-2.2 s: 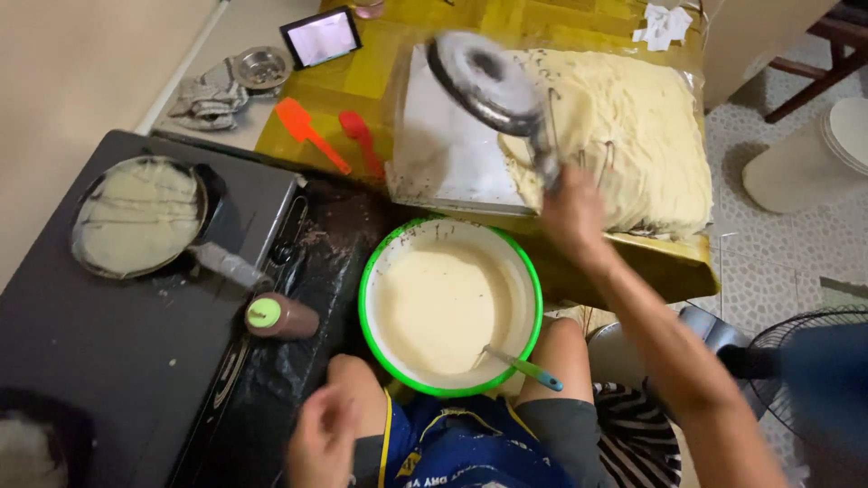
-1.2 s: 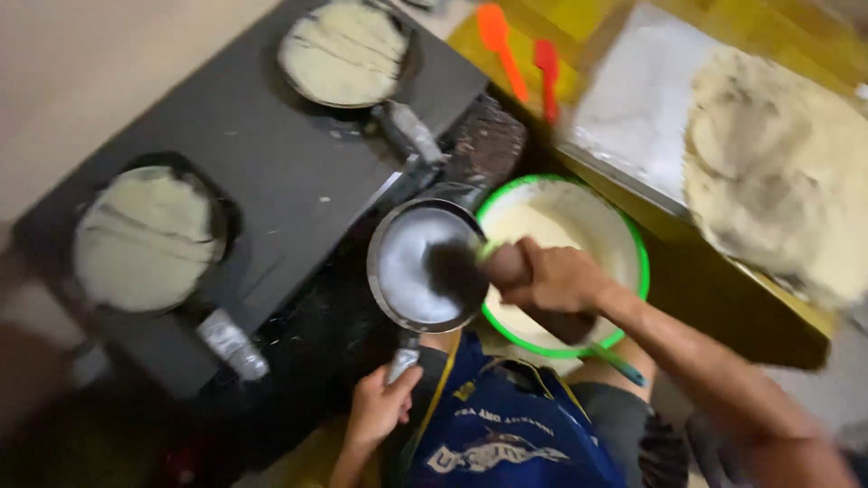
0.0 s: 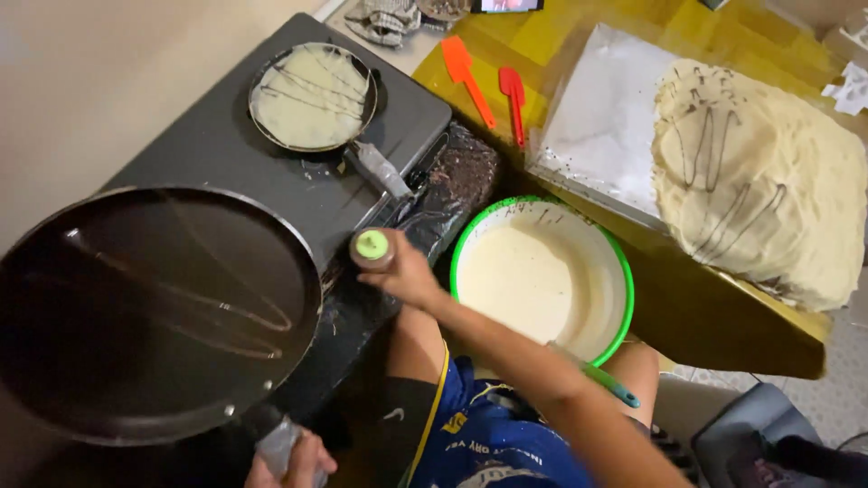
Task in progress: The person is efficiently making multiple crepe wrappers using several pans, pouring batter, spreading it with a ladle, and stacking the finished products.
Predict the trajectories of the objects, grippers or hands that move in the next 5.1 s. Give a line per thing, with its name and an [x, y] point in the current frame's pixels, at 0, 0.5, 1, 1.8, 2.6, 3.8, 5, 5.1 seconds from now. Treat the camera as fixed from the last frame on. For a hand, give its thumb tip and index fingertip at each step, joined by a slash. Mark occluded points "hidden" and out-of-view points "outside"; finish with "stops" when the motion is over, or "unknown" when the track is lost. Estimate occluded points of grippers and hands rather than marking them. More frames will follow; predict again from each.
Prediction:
small black frying pan with foil-wrapped handle: [160, 314] [475, 286] [513, 277] [500, 260] [552, 297] [564, 260] [526, 265] [506, 284]
metal ladle with green handle: [599, 378] [577, 357] [639, 334] [617, 270] [619, 299] [630, 321] hidden hidden
left hand: [311, 434]/[316, 440] [447, 396]/[432, 410] [472, 341]/[443, 334] [466, 318]/[461, 346] [514, 331]/[501, 356] [524, 346]/[510, 359] [469, 348]/[453, 348] [485, 352]/[462, 363]
right hand: [365, 279]/[382, 233] [598, 370]/[606, 369] [688, 371]/[683, 354] [666, 333]/[661, 301] [660, 368]/[660, 336] [664, 385]/[669, 361] [455, 218]/[456, 197] [401, 171]/[407, 172]

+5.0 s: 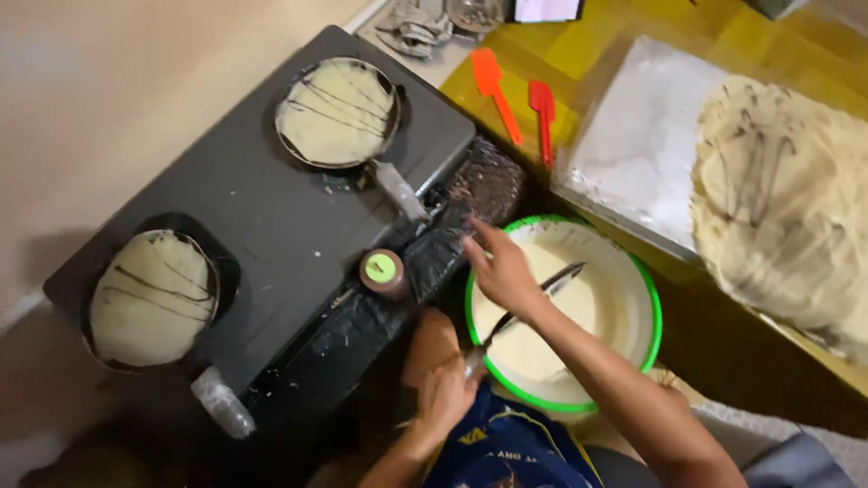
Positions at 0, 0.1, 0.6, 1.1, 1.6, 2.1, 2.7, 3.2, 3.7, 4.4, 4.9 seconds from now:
small black frying pan with foil-wrapped handle: [542, 291] [520, 308] [378, 120] [337, 114] [345, 117] stops
small black frying pan with foil-wrapped handle: [338, 113] [338, 115] [488, 65] [707, 217] [781, 176] [788, 148] [642, 138] [646, 76] [730, 23] [860, 24] [815, 32]
thin crepe with chocolate stripes: [336, 111] [336, 111] [487, 65] [691, 218] hidden hidden [709, 182] [709, 182] [690, 191] [749, 199] [759, 185]
left hand: [478, 372]/[462, 370] [494, 378]/[470, 386] [418, 205]/[428, 223] [366, 169]/[392, 182] [443, 290]/[479, 312] [535, 381]/[504, 392] [592, 322]/[562, 287] [640, 212]/[622, 205] [691, 154]/[679, 129] [754, 159]/[750, 125] [754, 176]/[720, 155]
right hand: [467, 246]/[471, 222] [416, 195]/[424, 193] [549, 186]/[516, 186] [718, 342]/[706, 346] [800, 277]/[823, 245] [846, 238]/[851, 208] [632, 273]/[627, 282] [769, 223]/[774, 205] [725, 160]/[743, 156] [818, 183]/[834, 163] [844, 250]/[851, 243]

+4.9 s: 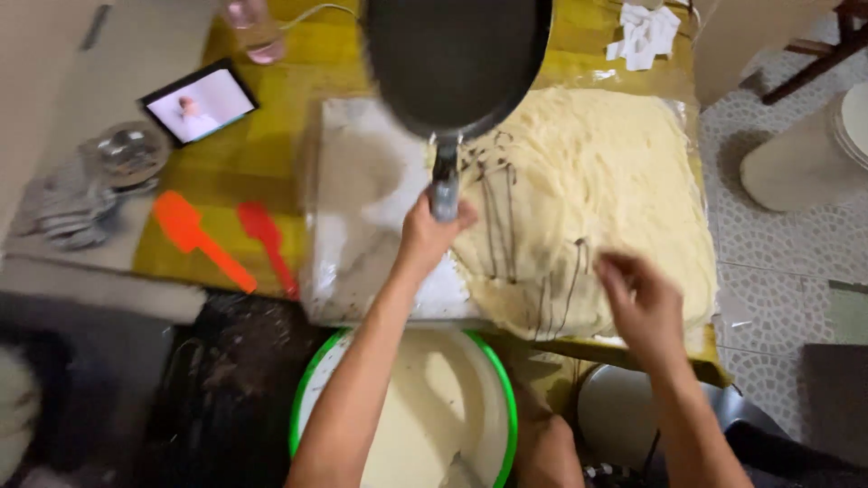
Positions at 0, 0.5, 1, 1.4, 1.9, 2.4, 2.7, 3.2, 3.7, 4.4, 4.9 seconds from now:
small black frying pan with foil-wrapped handle: [454, 57] outside outside outside outside outside outside [356, 468] [359, 462] [322, 451] outside
metal ladle with green handle: [464, 470] [464, 470] [464, 470] [464, 470] [464, 470] [464, 470] outside outside outside outside outside
left hand: [486, 222]/[453, 204] outside outside outside outside outside outside outside outside outside outside
right hand: [593, 269]/[597, 255] outside outside outside outside outside [465, 458]/[467, 445] [562, 470]/[548, 452] outside outside outside

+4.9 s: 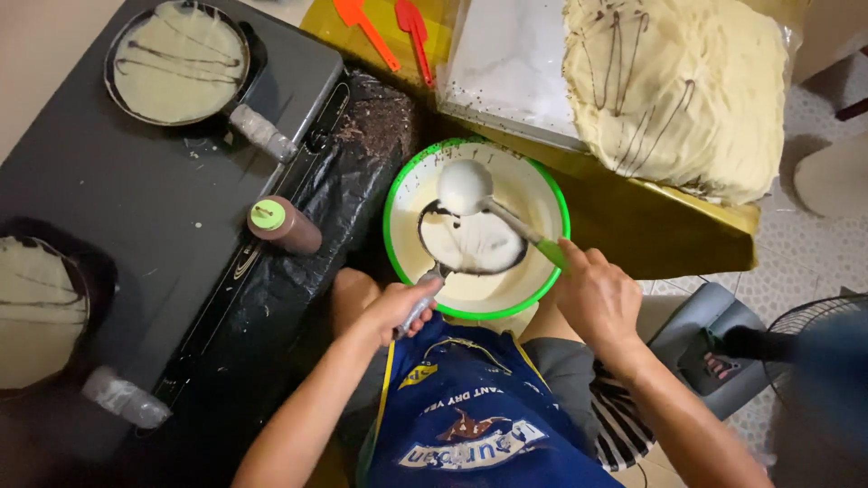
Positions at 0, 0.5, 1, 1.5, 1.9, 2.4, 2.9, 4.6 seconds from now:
small black frying pan with foil-wrapped handle: [472, 237] [483, 228] [498, 223] [442, 226] [467, 230] [424, 248] [264, 180] [31, 318]
small black frying pan with foil-wrapped handle: [37, 313] [37, 313] [37, 313] [37, 313] [37, 313] [37, 313] outside outside
metal ladle with green handle: [507, 218] [550, 219] [550, 208] [535, 270] [521, 294] [546, 306] stops
left hand: [439, 280]/[434, 307] [437, 308]/[423, 325] [444, 314]/[439, 330] [404, 311]/[383, 312] [403, 296]/[389, 304] [417, 329]/[395, 319] [279, 306]/[278, 292] [183, 359]/[150, 361]
right hand: [568, 279]/[559, 246] [593, 288]/[593, 256] [597, 279]/[601, 246] [565, 305]/[572, 294] [540, 312]/[552, 307] [352, 347]/[358, 332] [20, 388]/[30, 401] [665, 132]/[681, 80]

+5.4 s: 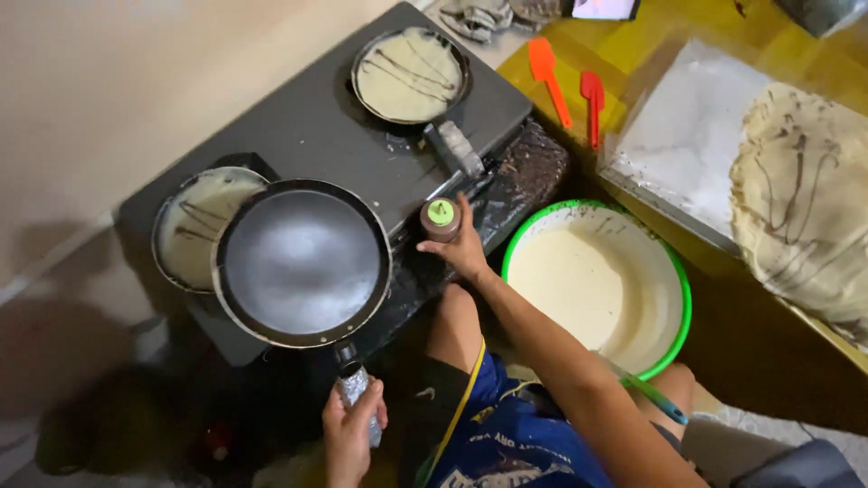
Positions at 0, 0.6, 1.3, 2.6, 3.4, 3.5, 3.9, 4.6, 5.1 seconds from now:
small black frying pan with foil-wrapped handle: [302, 264] [590, 319] [572, 289] [568, 272] [567, 230] [572, 237] [595, 222] [640, 294] [667, 295]
chocolate squeeze bottle with green cap: [442, 221] [656, 321] [703, 338] [432, 231] stops
metal ladle with green handle: [646, 390] [646, 390] [646, 390] [665, 340] [683, 256] [686, 243] [695, 275] [665, 294] [725, 283]
left hand: [376, 382]/[374, 383] [540, 394]/[522, 410] [520, 375]/[509, 389] [519, 328]/[492, 326] [522, 288]/[512, 308] [519, 296]/[515, 321] [563, 328]/[556, 342] [576, 339]/[548, 344] [573, 359]/[560, 366]
right hand: [420, 246]/[461, 193] [641, 337]/[637, 313] [657, 332]/[693, 296] [715, 384]/[713, 377] [749, 344]/[748, 307] [753, 330]/[748, 297] [812, 369]/[775, 338] [713, 368]/[719, 345] [786, 374]/[799, 343]

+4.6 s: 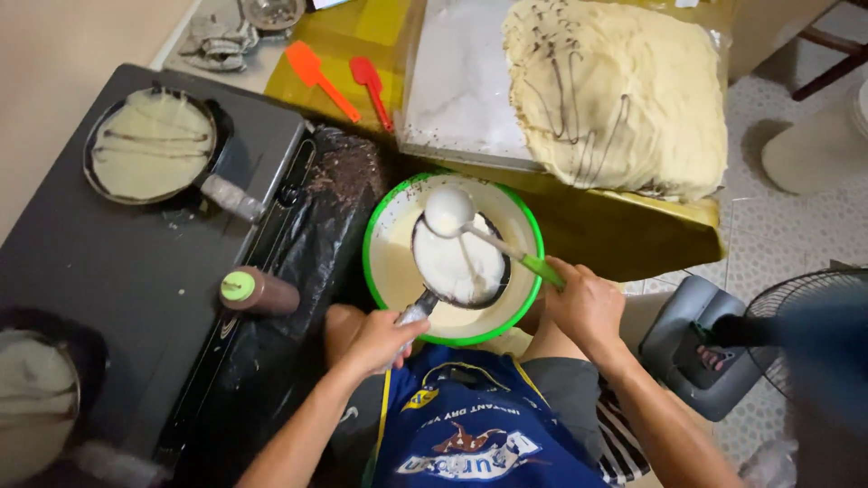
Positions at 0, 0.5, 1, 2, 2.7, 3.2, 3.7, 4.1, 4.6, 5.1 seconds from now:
small black frying pan with foil-wrapped handle: [151, 146] [151, 146] [151, 146] [144, 135] [471, 170] [575, 94] [501, 60] [209, 270] [219, 331] [474, 284]
small black frying pan with foil-wrapped handle: [461, 258] [484, 246] [435, 251] [375, 199] [153, 141] stops
chocolate squeeze bottle with green cap: [258, 291] [258, 291] [258, 291] [258, 291] [258, 291] [258, 291] [258, 291] [287, 280] [327, 264] [522, 272]
metal ladle with green handle: [494, 240] [520, 214] [498, 313] hidden [526, 317] stops
left hand: [430, 323]/[413, 338] [440, 339]/[436, 350] [396, 339]/[379, 350] [383, 294]/[389, 316] [211, 190]/[233, 196] [438, 319]/[452, 326] [464, 273]/[444, 247] [323, 372]/[313, 359] [303, 426]/[304, 441] [457, 369]/[444, 385]
right hand: [550, 287]/[550, 264] [588, 272]/[584, 242] [542, 335]/[545, 334] [202, 180]/[201, 196] [546, 263]/[513, 253] [641, 176]/[633, 137] [532, 187]/[541, 173] [340, 288]/[361, 313] [320, 276]/[332, 226] [514, 286]/[528, 255]

